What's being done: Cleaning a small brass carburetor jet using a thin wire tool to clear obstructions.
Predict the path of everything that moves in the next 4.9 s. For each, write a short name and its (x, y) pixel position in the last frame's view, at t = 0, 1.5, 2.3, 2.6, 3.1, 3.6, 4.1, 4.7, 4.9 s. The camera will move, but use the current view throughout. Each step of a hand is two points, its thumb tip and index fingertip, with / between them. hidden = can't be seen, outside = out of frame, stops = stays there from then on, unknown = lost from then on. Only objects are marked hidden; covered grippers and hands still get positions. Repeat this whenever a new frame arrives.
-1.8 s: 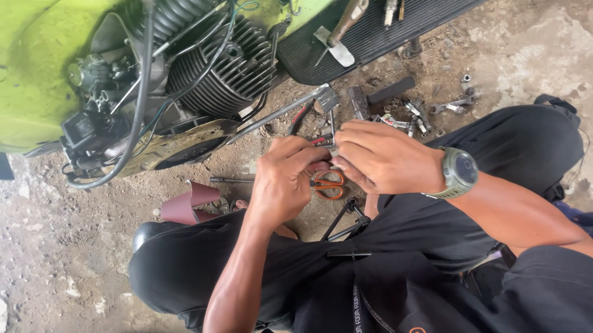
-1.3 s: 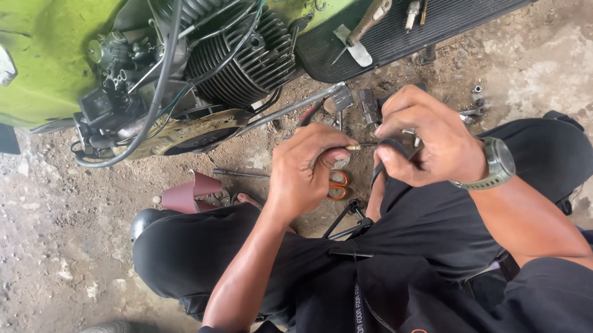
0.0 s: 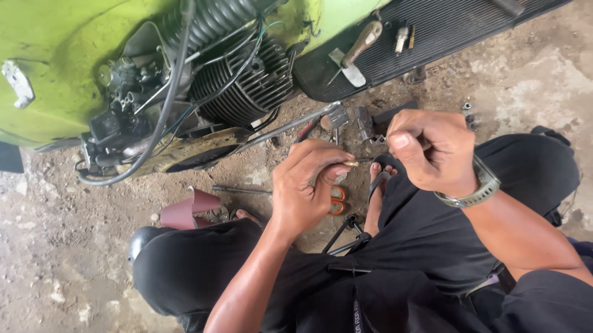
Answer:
small brass carburetor jet: (350, 164) (226, 184) (222, 188) (263, 183) (285, 187) (304, 190) (301, 190) (309, 187) (309, 193)
left hand: (346, 160)/(350, 160) (225, 191)/(221, 186) (223, 201)/(226, 191) (259, 194)/(263, 182) (286, 189)/(287, 180) (303, 198)/(305, 189) (275, 167)/(293, 198) (311, 198)/(302, 179) (306, 200)/(305, 194)
right hand: (394, 132)/(394, 152) (367, 98)/(373, 119) (328, 142)/(335, 156) (313, 182)/(317, 182) (324, 169)/(322, 186) (328, 174)/(323, 189) (315, 187)/(309, 182) (329, 184)/(321, 172) (329, 190)/(321, 178)

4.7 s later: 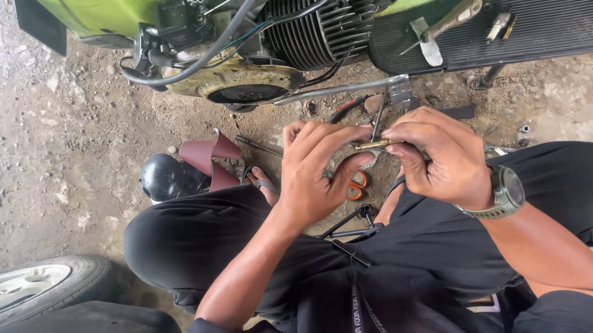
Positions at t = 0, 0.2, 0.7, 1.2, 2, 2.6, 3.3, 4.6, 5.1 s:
small brass carburetor jet: (372, 144) (372, 148) (354, 144) (341, 111) (371, 101) (364, 98) (343, 122) (352, 125) (352, 127)
left hand: (372, 154)/(369, 132) (371, 153)/(369, 148) (322, 112)/(320, 140) (333, 141)/(340, 129) (360, 138)/(363, 121) (360, 128)/(363, 117) (347, 145)/(349, 135) (328, 138)/(323, 122) (331, 142)/(321, 122)
right hand: (395, 147)/(389, 133) (395, 152)/(387, 138) (376, 150)/(372, 135) (357, 133)/(371, 124) (385, 123)/(392, 123) (376, 120)/(383, 120) (367, 139)/(371, 126) (378, 135)/(371, 126) (376, 137)/(371, 131)

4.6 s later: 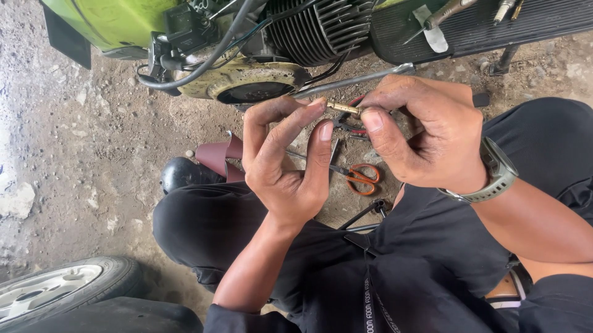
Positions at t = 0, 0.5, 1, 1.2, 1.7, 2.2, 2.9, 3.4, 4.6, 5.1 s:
small brass carburetor jet: (345, 108) (345, 110) (347, 125) (349, 127) (345, 115) (340, 118) (341, 112) (339, 112) (341, 118) (344, 117)
left hand: (323, 122)/(316, 106) (325, 125)/(314, 107) (342, 127)/(337, 115) (343, 128)/(339, 118) (339, 127)/(336, 113) (334, 121)/(334, 111) (303, 109)/(315, 115) (346, 131)/(327, 89) (342, 127)/(318, 86) (345, 125)/(319, 87)
right hand: (370, 116)/(366, 109) (368, 118)/(366, 114) (357, 121)/(333, 106) (355, 120)/(333, 106) (352, 128)/(336, 119) (353, 125)/(337, 125) (351, 120)/(337, 129) (350, 116)/(336, 127) (348, 119)/(342, 127) (350, 124)/(355, 129)

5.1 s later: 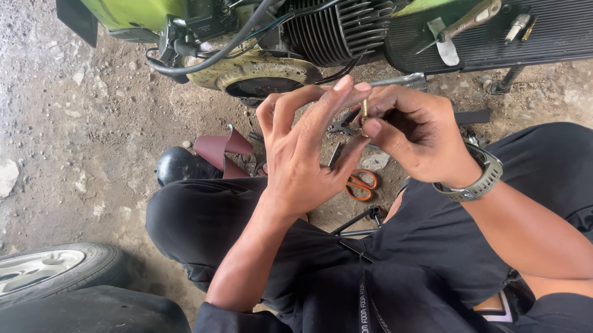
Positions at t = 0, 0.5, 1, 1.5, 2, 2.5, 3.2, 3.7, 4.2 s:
small brass carburetor jet: (365, 115) (365, 116) (371, 130) (376, 141) (377, 140) (374, 138) (227, 154) (66, 235) outside
left hand: (363, 124)/(346, 82) (365, 127)/(338, 82) (378, 150)/(331, 108) (385, 157)/(342, 122) (383, 155)/(338, 119) (381, 154)/(334, 120) (260, 154)/(70, 242) (119, 216)/outside (2, 327)/outside
right hand: (370, 123)/(374, 128) (372, 125)/(372, 128) (379, 147)/(381, 142) (383, 159)/(384, 154) (384, 155)/(385, 152) (380, 156)/(380, 150) (261, 165)/(262, 145) (104, 242)/(123, 207) outside/(20, 296)

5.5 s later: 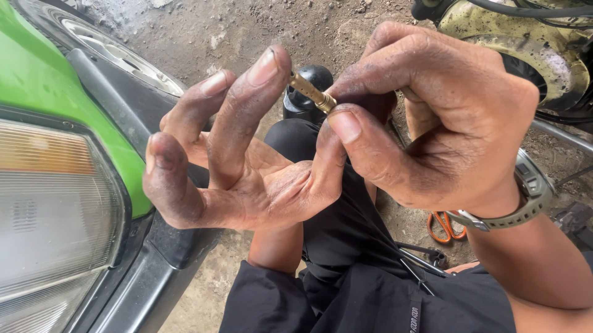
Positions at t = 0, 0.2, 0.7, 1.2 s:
small brass carburetor jet: (312, 93) (318, 94) (325, 92) (325, 89)
left hand: (338, 117)/(169, 148) (341, 114)/(172, 151) (336, 111)/(183, 154) (336, 119)/(180, 156)

